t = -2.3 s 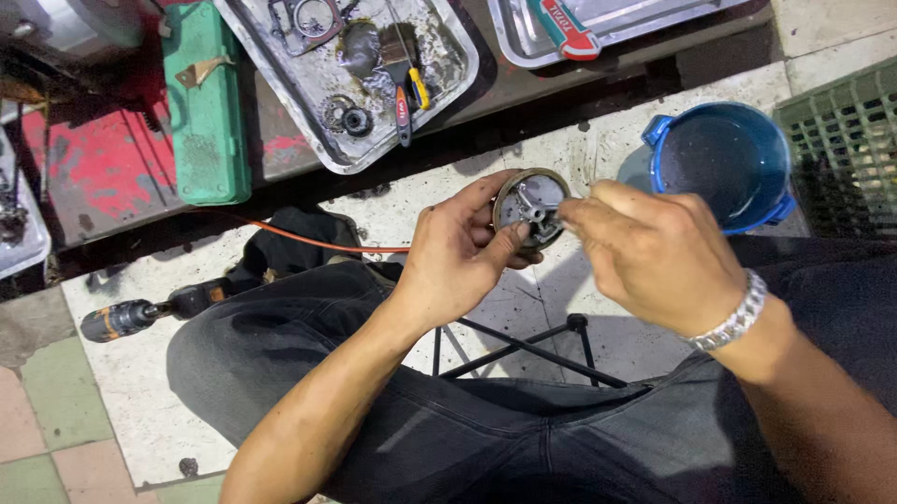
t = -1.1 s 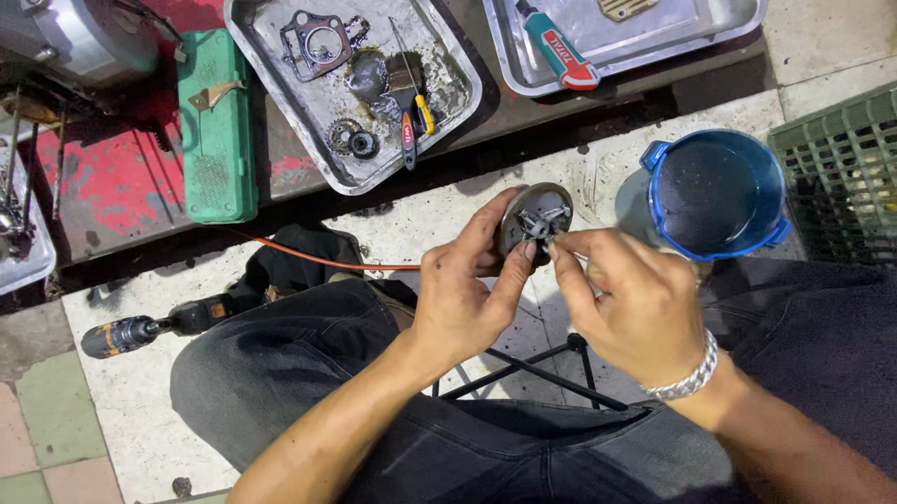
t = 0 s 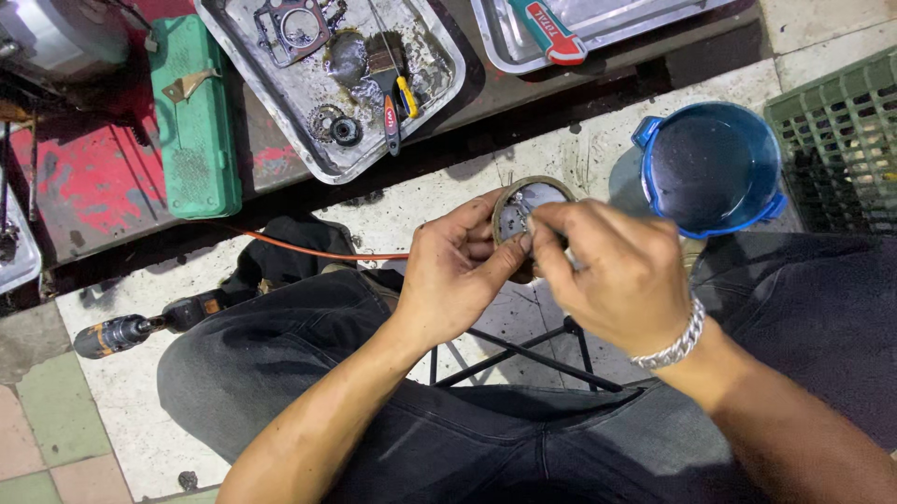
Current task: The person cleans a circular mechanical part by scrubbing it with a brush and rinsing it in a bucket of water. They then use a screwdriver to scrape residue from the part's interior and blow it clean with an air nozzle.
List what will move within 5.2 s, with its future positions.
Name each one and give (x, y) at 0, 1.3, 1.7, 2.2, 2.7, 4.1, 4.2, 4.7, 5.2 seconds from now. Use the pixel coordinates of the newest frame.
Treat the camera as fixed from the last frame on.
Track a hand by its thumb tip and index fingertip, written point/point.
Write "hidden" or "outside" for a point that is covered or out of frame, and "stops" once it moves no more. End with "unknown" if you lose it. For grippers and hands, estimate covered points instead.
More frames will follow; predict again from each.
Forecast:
round metal housing with three ribs: (533, 216) (525, 213) (525, 220) (528, 218) (530, 228) (526, 233) (524, 232) (534, 229) (527, 251)
small thin metal scraper: (526, 217) (523, 215) (533, 229) (537, 229) (540, 230) hidden hidden hidden hidden
left hand: (525, 243)/(524, 194) (519, 241)/(511, 184) (522, 252)/(515, 189) (520, 246)/(515, 188) (521, 256)/(527, 202) (504, 253)/(510, 215) (504, 253)/(511, 214) (507, 255)/(513, 215) (496, 253)/(495, 219)
right hand: (533, 226)/(543, 218) (536, 231)/(543, 220) (543, 242)/(550, 232) (548, 243)/(555, 227) (546, 240)/(556, 226) (547, 251)/(553, 238) (544, 252)/(553, 239) (529, 262)/(534, 247) (537, 259)/(537, 242)

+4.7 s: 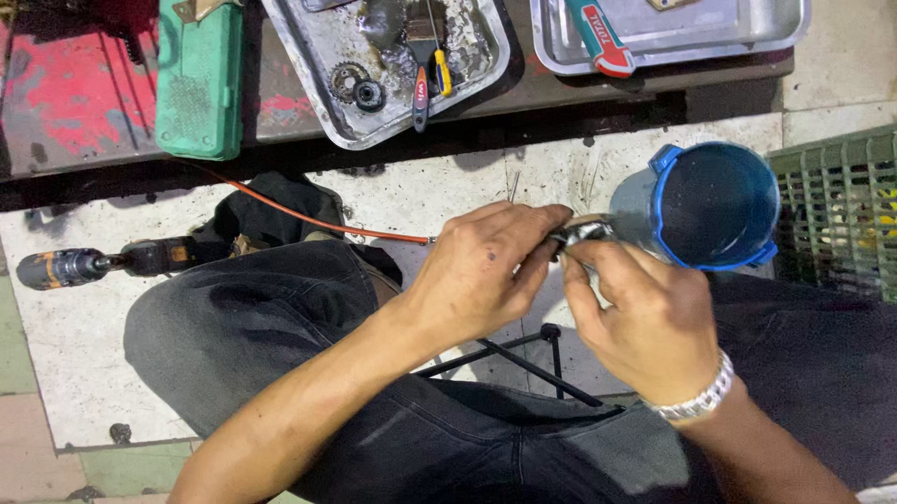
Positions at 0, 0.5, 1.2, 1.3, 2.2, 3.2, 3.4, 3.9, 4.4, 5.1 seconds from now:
round metal housing with three ribs: (580, 232) (563, 254) (572, 235) (580, 232) (582, 227) (586, 221) stops
left hand: (546, 254)/(563, 215) (535, 250)/(542, 216) (529, 234)/(527, 222) (543, 233)/(540, 220) (545, 237)/(550, 223) (557, 244)/(560, 228) (553, 240)/(559, 227) (540, 238)/(548, 221) (551, 246)/(558, 225) (548, 242)/(556, 221)
right hand: (568, 265)/(576, 251) (568, 263)/(570, 246) (568, 261)/(579, 188) (566, 256)/(578, 190) (577, 242)/(597, 204) (579, 238)/(608, 201) stops

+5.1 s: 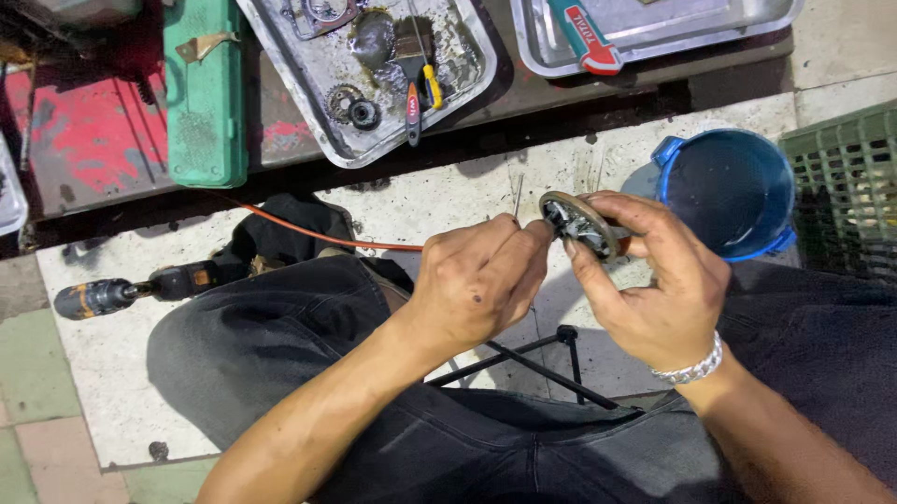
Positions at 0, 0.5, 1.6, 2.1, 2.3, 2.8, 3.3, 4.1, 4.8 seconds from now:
round metal housing with three ribs: (577, 225) (575, 229) (577, 227) (572, 235) (569, 238) (567, 243) (565, 251) (571, 252) (570, 267)
left hand: (541, 250)/(546, 229) (541, 240)/(541, 230) (530, 235)/(536, 211) (523, 250)/(539, 213) (518, 252)/(531, 219) (512, 265)/(526, 238) (531, 244)/(537, 228) (550, 253)/(551, 234) (550, 265)/(555, 240)
right hand: (572, 240)/(596, 198) (571, 243)/(594, 200) (572, 247)/(598, 202) (568, 256)/(584, 205) (565, 256)/(578, 206) (563, 259)/(568, 206) (563, 272)/(566, 216) (568, 272)/(562, 217) (572, 282)/(560, 224)

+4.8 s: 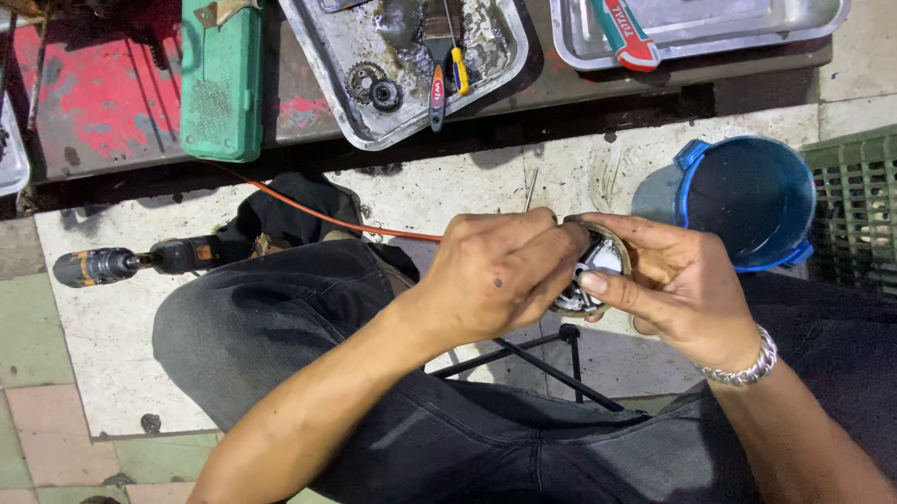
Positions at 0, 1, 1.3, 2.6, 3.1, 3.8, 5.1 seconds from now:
round metal housing with three ribs: (587, 269) (588, 269) (585, 271) (592, 264) (605, 250) (597, 249) (610, 251)
left hand: (571, 266)/(579, 241) (561, 272)/(575, 242) (563, 268)/(574, 241) (550, 266)/(565, 242) (549, 282)/(554, 266) (545, 272)/(549, 258) (564, 292)/(571, 266)
right hand: (590, 284)/(579, 225) (594, 285)/(579, 231) (594, 287)/(577, 236) (615, 324)/(576, 202) (610, 315)/(609, 188) (597, 313)/(603, 186) (627, 293)/(602, 197)

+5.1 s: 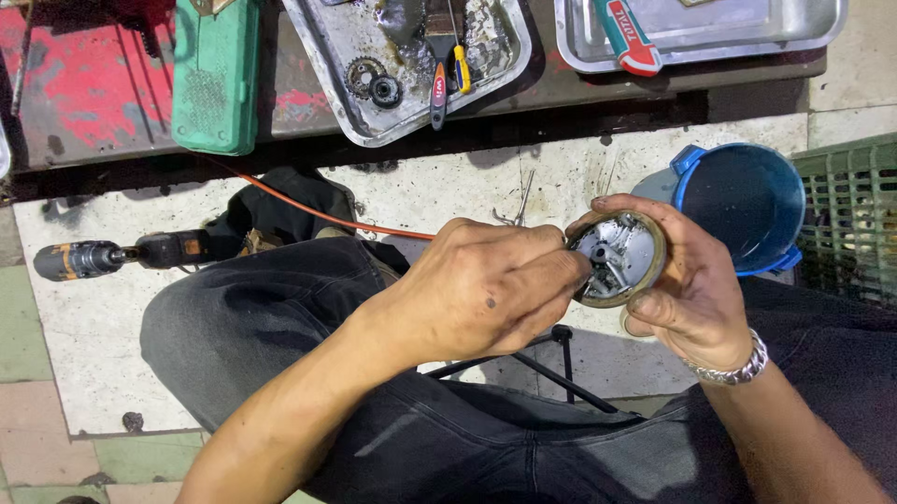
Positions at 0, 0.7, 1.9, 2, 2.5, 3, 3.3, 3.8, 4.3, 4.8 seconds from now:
left hand: (570, 298)/(579, 272) (571, 299)/(581, 272) (567, 304)/(571, 272) (561, 303)/(561, 275) (555, 301)/(555, 276) (559, 305)/(559, 278) (565, 312)/(563, 286) (564, 310)/(566, 283) (568, 311)/(565, 288) (554, 326)/(548, 299)
right hand: (632, 301)/(608, 202) (650, 308)/(605, 214) (651, 304)/(607, 221) (655, 306)/(606, 216) (638, 311)/(606, 215) (644, 307)/(607, 218) (646, 311)/(603, 218) (670, 310)/(612, 213) (657, 318)/(609, 217) (622, 340)/(601, 212)

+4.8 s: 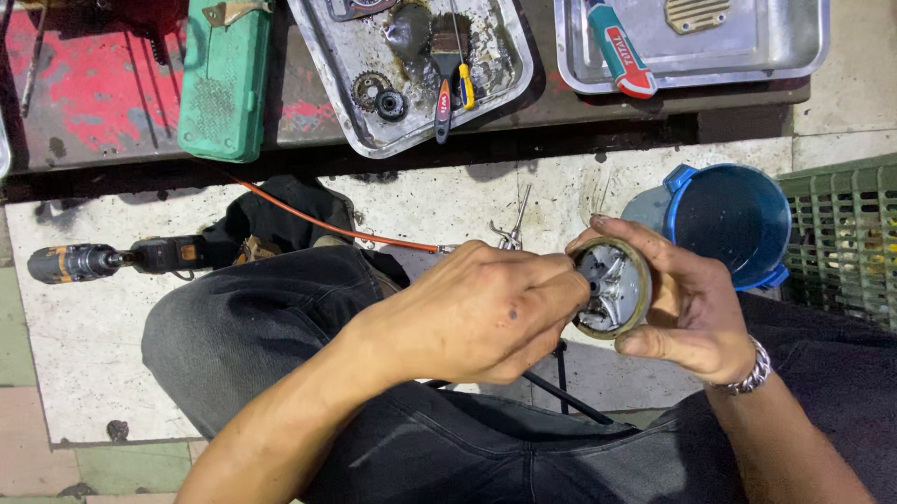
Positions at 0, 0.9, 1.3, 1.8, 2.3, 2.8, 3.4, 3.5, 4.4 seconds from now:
round metal housing with three ribs: (607, 287) (619, 275) (646, 276) (643, 273) (629, 274) (628, 291) (601, 276) (597, 278) (593, 284)
small thin metal scraper: hidden hidden (603, 306) (599, 296) (590, 281) (590, 286) hidden hidden hidden
left hand: (556, 336)/(551, 309) (567, 323)/(562, 310) (572, 333)/(576, 316) (571, 341)/(582, 304) (566, 312)/(565, 300) (563, 325)/(569, 296) (552, 290)/(544, 273) (549, 290)/(543, 270) (560, 297)/(562, 276)
right hand: (620, 351)/(599, 227) (627, 351)/(632, 228) (612, 337)/(681, 229) (602, 328)/(704, 235) (594, 326)/(674, 234) (586, 343)/(669, 275) (654, 296)/(615, 210) (645, 300)/(608, 213) (576, 357)/(622, 242)

